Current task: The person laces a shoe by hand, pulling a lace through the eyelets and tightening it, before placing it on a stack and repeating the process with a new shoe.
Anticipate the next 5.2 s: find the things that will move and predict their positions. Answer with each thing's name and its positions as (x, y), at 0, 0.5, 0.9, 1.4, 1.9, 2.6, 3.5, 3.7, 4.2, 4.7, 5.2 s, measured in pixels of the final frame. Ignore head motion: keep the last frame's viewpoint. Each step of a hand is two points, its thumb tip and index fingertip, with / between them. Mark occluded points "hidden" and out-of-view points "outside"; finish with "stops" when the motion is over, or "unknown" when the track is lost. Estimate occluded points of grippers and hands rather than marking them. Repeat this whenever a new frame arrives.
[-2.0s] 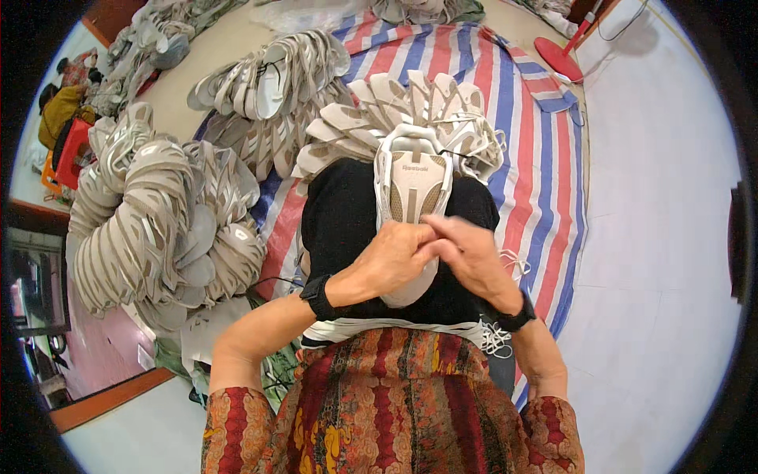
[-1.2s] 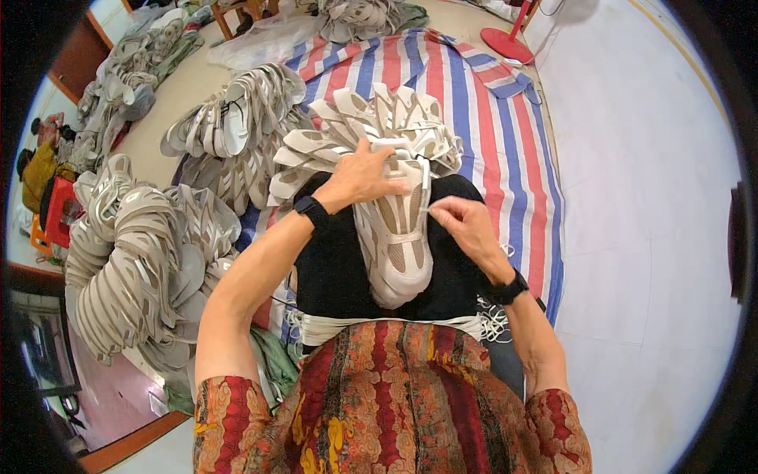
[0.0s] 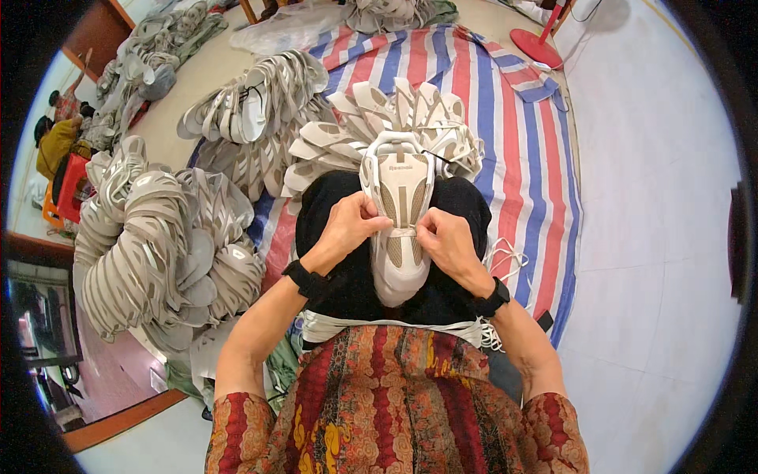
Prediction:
beige Reebok shoe upper: (399, 217) (399, 214) (403, 212) (405, 213) (406, 206) (404, 212) (411, 242) stops
white shoelace: (403, 231) (401, 232) (403, 231) (400, 233) (399, 230) (382, 229) (402, 237) (401, 243) (426, 224) (395, 200) (403, 229)
left hand: (387, 220)/(372, 218) (393, 222)/(379, 222) (389, 225)/(381, 227) (388, 227)/(384, 229) (392, 228)/(387, 227) (220, 227)/(218, 222) (142, 282)/(138, 292) (126, 325)/(126, 333) (92, 385)/(93, 386) unknown
right hand: (420, 227)/(424, 228) (414, 227)/(413, 232) (418, 225)/(418, 228) (419, 227)/(417, 230) (410, 222)/(415, 223) (418, 221)/(425, 230) (634, 280)/(632, 285) (665, 318)/(665, 320) (698, 367)/(699, 366) (700, 354)/(701, 352) (576, 247)/(567, 228)

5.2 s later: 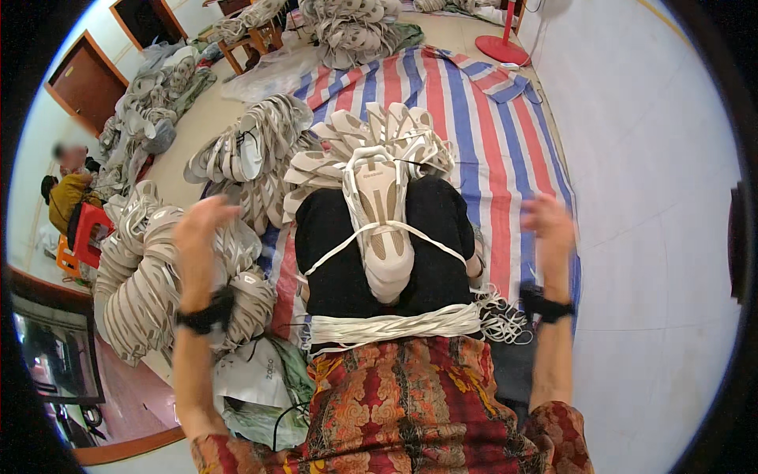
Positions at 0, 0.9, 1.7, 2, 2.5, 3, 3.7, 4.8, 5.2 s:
white shoelace: (384, 225) (388, 236) (391, 241) (392, 240) (390, 234) (394, 236) (384, 233) stops
left hand: (217, 216)/(220, 201) (399, 208)/(394, 205) (399, 217)/(396, 220) (398, 216)/(394, 216) (391, 192)/(393, 191) (396, 225)/(397, 219) (361, 151)/(360, 147) (374, 240)/(371, 243) (378, 242)/(371, 239)
right hand: (554, 211)/(542, 196) (404, 227)/(404, 228) (403, 234)/(402, 239) (404, 235)/(403, 242) (402, 232)/(399, 214) (401, 235)/(406, 221) (404, 233)/(410, 218) (386, 228)/(383, 233) (384, 232)/(375, 230)

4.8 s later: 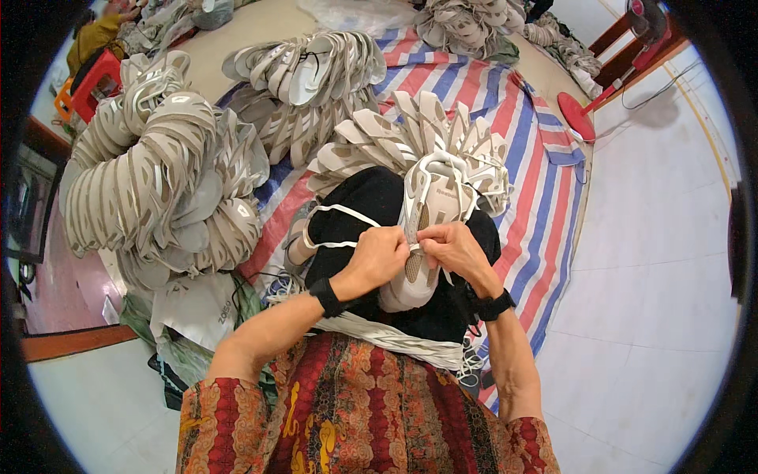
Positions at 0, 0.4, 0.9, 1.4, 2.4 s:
white shoelace: (413, 246) (413, 245) (415, 246) (424, 249) (436, 208)
left hand: (406, 244)/(400, 245) (408, 248)/(401, 240) (408, 254)/(410, 231) (418, 234)/(415, 222) (454, 150)/(461, 160)
right hand: (426, 242)/(417, 242) (425, 246)/(415, 238) (424, 242)/(422, 236) (452, 207)/(452, 200) (461, 159)/(455, 161)

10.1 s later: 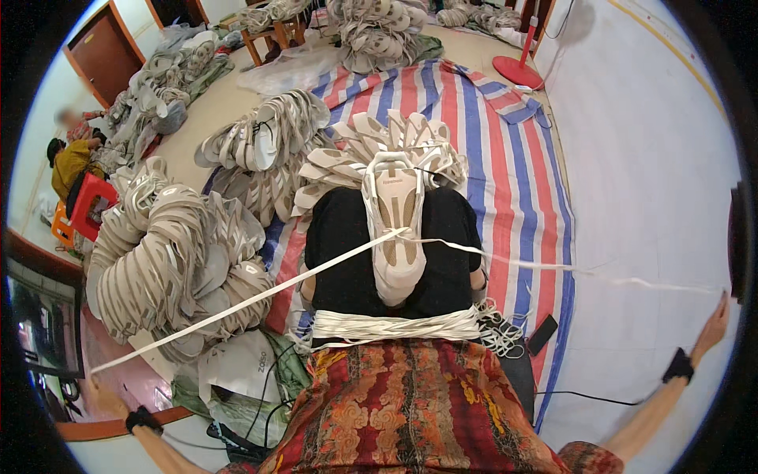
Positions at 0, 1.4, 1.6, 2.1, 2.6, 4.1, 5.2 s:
left hand: (96, 370)/(93, 363) (370, 224)/(368, 232) (374, 214)/(368, 222) (369, 232)/(376, 209) (380, 225)/(373, 224) (401, 153)/(403, 162) (364, 267)/(357, 256)

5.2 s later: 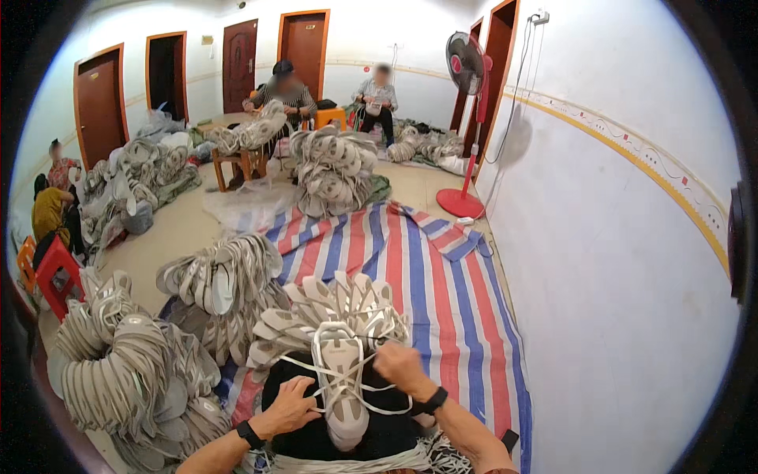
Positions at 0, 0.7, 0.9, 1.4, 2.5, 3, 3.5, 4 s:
left hand: (319, 417)/(312, 408) (346, 388)/(338, 385) (346, 389)/(338, 387) (348, 385)/(339, 386) (339, 374)/(337, 363) (337, 379)/(336, 373) (184, 352)/(182, 353) (320, 378)/(314, 370)
right hand: (378, 358)/(384, 356) (367, 366)/(367, 366) (372, 362)/(369, 368) (369, 372)/(364, 363) (388, 360)/(389, 358) (355, 371)/(358, 368) (358, 359)/(362, 354) (365, 406)/(367, 396)

